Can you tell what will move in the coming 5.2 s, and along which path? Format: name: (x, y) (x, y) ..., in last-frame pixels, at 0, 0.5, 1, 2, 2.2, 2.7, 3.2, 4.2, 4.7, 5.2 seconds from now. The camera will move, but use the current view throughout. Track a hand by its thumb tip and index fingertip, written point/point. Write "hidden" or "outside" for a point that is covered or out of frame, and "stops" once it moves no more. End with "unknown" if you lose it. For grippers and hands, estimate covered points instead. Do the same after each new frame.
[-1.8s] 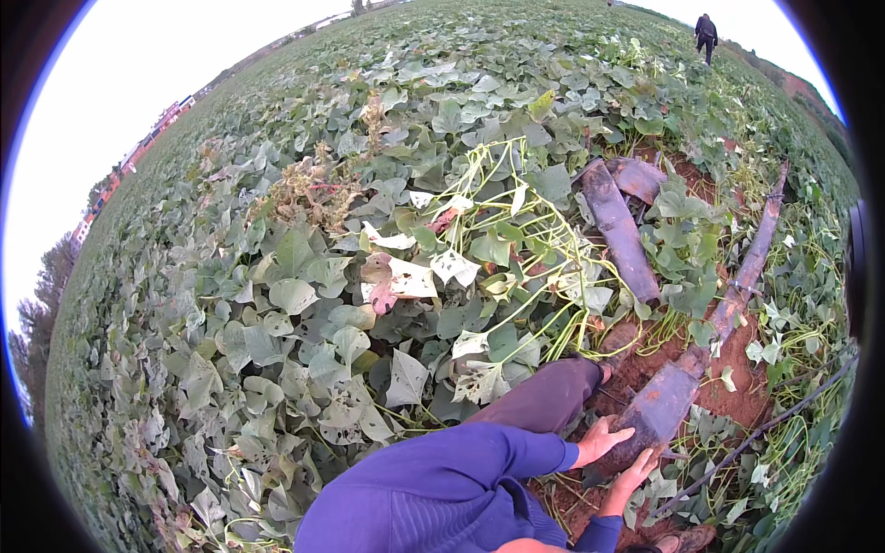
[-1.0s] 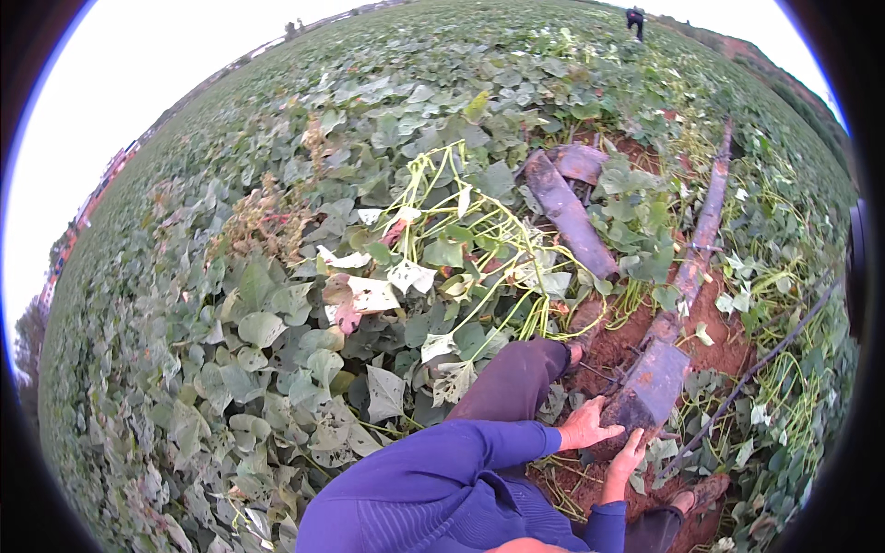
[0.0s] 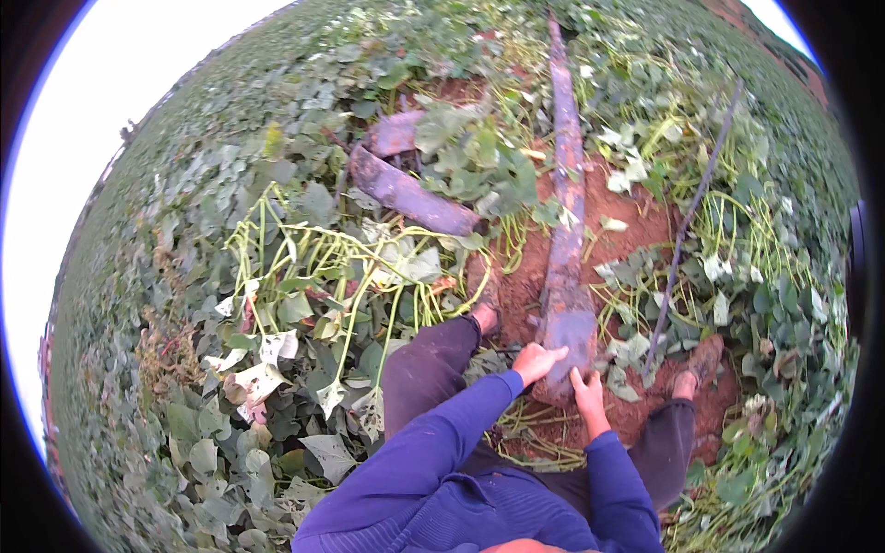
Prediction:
muddy black lay-flat irrigation hose roll: (567, 348) (559, 329) (563, 294) (557, 292) (558, 310) (558, 371) (560, 345) (560, 316) (558, 313) (554, 369)
left hand: (566, 350)/(545, 363) (558, 317)/(543, 330) (558, 339)/(534, 317) (554, 328)/(545, 322) (547, 352)/(540, 343) (547, 392)/(540, 394) (551, 395)/(530, 370) (557, 333)/(541, 321) (547, 318)/(537, 319) (546, 383)/(539, 380)
right hand: (572, 370)/(581, 365) (564, 347)/(585, 349) (573, 275)/(585, 297) (572, 332)/(585, 332) (570, 356)/(581, 355) (572, 394)/(575, 406) (578, 340)/(573, 358) (586, 352)/(597, 349) (582, 337)/(581, 344) (578, 404)/(569, 417)

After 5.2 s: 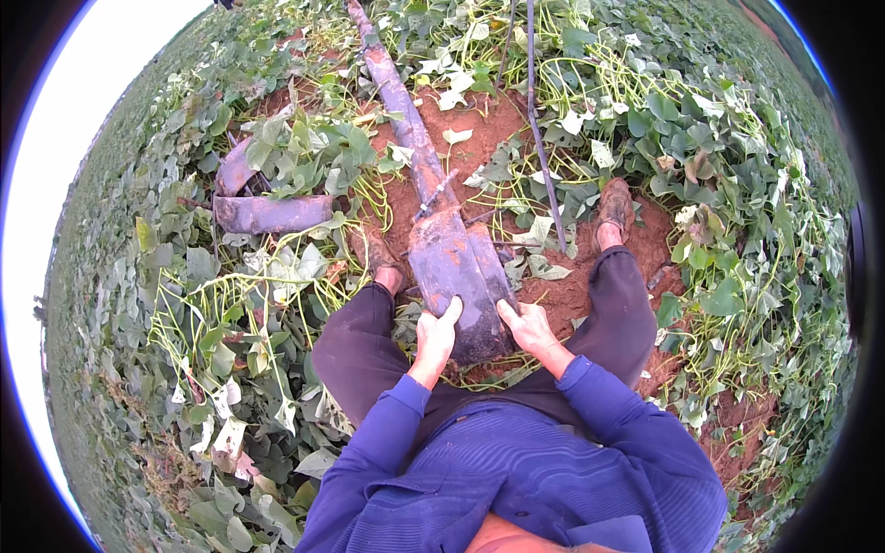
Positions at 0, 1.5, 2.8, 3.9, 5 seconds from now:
muddy black lay-flat irrigation hose roll: (459, 283) (475, 284) (488, 290) (478, 273) (466, 267)
left hand: (456, 299)/(453, 301) (475, 297)/(451, 295) (498, 318)/(445, 278) (494, 332)/(467, 310) (476, 307)/(461, 293)
right hand: (498, 303)/(501, 319) (502, 267)/(507, 253) (493, 224)/(494, 225) (494, 265)/(496, 271) (489, 274)/(492, 269)

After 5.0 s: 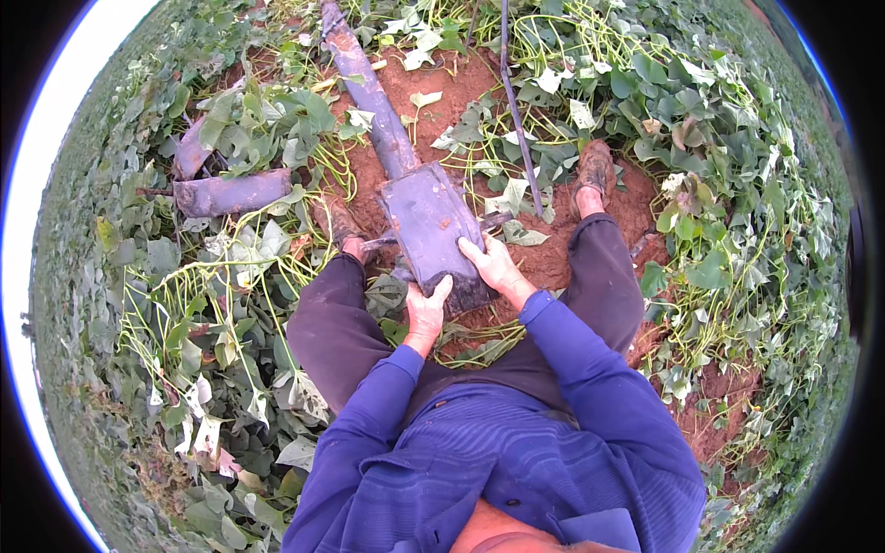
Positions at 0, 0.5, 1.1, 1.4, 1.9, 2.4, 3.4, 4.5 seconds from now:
muddy black lay-flat irrigation hose roll: (436, 235) (443, 250) (433, 218) (422, 210) (410, 180) (411, 165) (455, 261) (436, 216)
left hand: (448, 278)/(432, 263) (431, 237)/(440, 237) (404, 221)/(404, 224) (439, 250)/(415, 242) (408, 180)/(394, 190) (426, 216)/(392, 202) (462, 283)/(451, 285) (438, 262)/(402, 257)
right hand: (461, 242)/(464, 236) (458, 215)/(468, 222) (452, 235)/(472, 225) (435, 218)/(460, 213) (448, 215)/(466, 199) (428, 196)/(437, 181) (468, 258)/(492, 253) (448, 210)/(474, 219)

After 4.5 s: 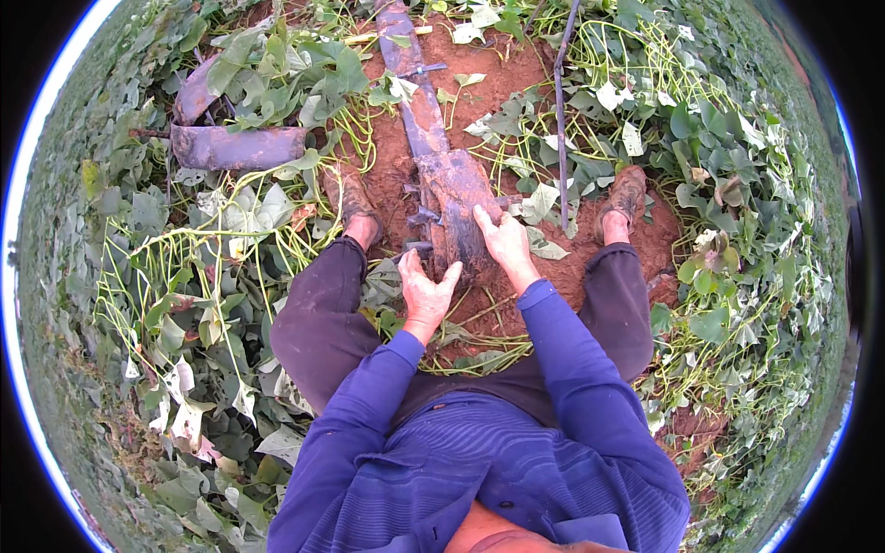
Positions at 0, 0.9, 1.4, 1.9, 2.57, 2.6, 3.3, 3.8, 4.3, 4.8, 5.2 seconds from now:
muddy black lay-flat irrigation hose roll: (458, 212) (442, 183) (456, 216) (464, 257) (459, 221) (458, 221) (464, 216) (479, 234) (479, 267) (460, 229) (461, 204)
left hand: (453, 262)/(413, 249) (446, 200)/(413, 203) (462, 236)/(411, 243) (458, 258)/(441, 258) (468, 279)/(434, 264) (468, 279)/(434, 263) (467, 265)/(441, 257) (480, 287)/(454, 279) (460, 257)/(435, 256) (477, 270)/(440, 261) (466, 202)/(433, 209)
right hand: (474, 210)/(497, 221) (462, 215)/(480, 205) (483, 249)/(499, 245) (483, 254)/(505, 264) (508, 233)/(523, 224) (509, 240)/(525, 230) (493, 254)/(502, 237) (516, 277)/(515, 258) (493, 237)/(500, 243) (480, 182)/(499, 193) (494, 250)/(505, 236)

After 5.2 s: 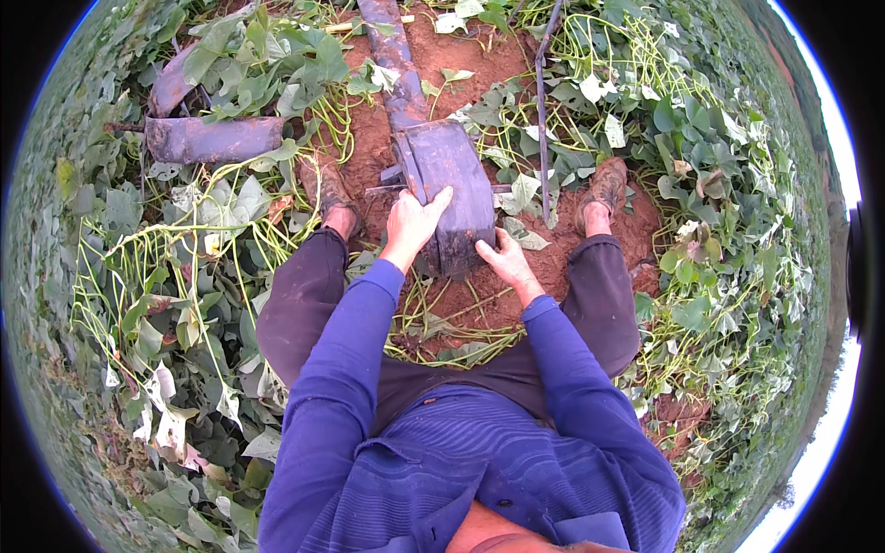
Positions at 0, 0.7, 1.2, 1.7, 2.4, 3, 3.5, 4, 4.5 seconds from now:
muddy black lay-flat irrigation hose roll: (445, 195) (440, 165) (466, 226) (455, 227) (435, 203) (447, 216) (464, 236) (447, 200) (445, 185)
left hand: (451, 192)/(416, 199) (453, 230)/(425, 210) (481, 285)/(440, 274) (451, 225)/(434, 231) (426, 233)/(390, 226) (461, 266)/(431, 258) (461, 238)/(441, 248) (430, 175)/(426, 192) (457, 247)/(422, 223)
right hand: (478, 241)/(488, 228) (463, 200)/(475, 194) (491, 247)/(511, 250) (468, 200)/(489, 206) (460, 240)/(471, 228) (473, 242)/(491, 240) (477, 226)/(496, 236) (482, 255)/(519, 232) (470, 216)/(505, 202)

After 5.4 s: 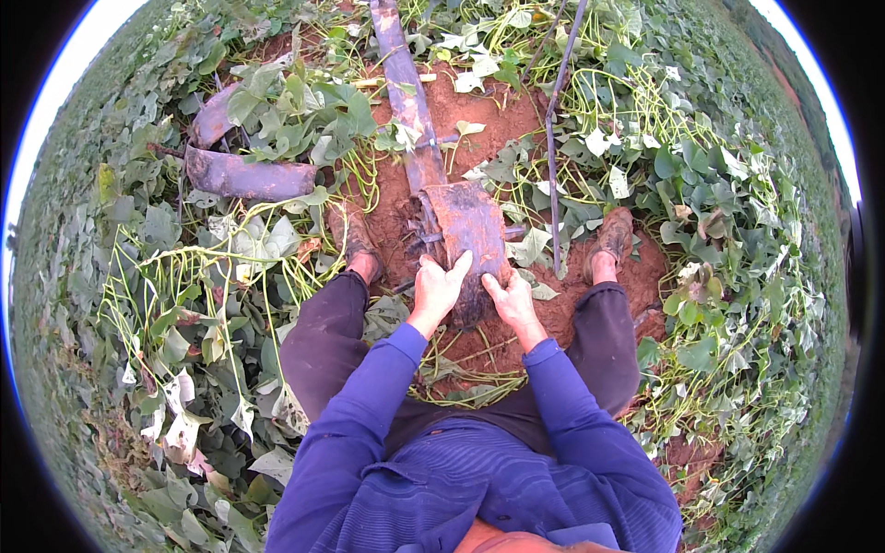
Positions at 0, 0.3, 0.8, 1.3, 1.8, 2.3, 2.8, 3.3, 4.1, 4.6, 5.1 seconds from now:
muddy black lay-flat irrigation hose roll: (466, 249) (478, 299) (458, 268) (451, 248) (455, 232) (457, 234) (480, 289) (471, 267) (468, 235) (476, 264) (477, 290)
left hand: (469, 257)/(433, 261) (466, 287)/(459, 295) (475, 323)/(424, 292) (461, 282)/(435, 275) (458, 249)/(432, 247) (466, 269)/(413, 254) (488, 290)/(453, 286) (484, 327)/(435, 305) (485, 292)/(449, 267) (486, 301)/(453, 293) (471, 266)/(461, 279)
right hand: (484, 277)/(495, 267) (493, 305)/(502, 303) (468, 255)/(486, 266) (478, 219)/(494, 222) (478, 279)/(496, 263) (483, 273)/(500, 263) (510, 295)/(529, 293) (486, 232)/(500, 255) (496, 274)/(508, 265) (503, 281)/(518, 283) (490, 263)/(511, 272)

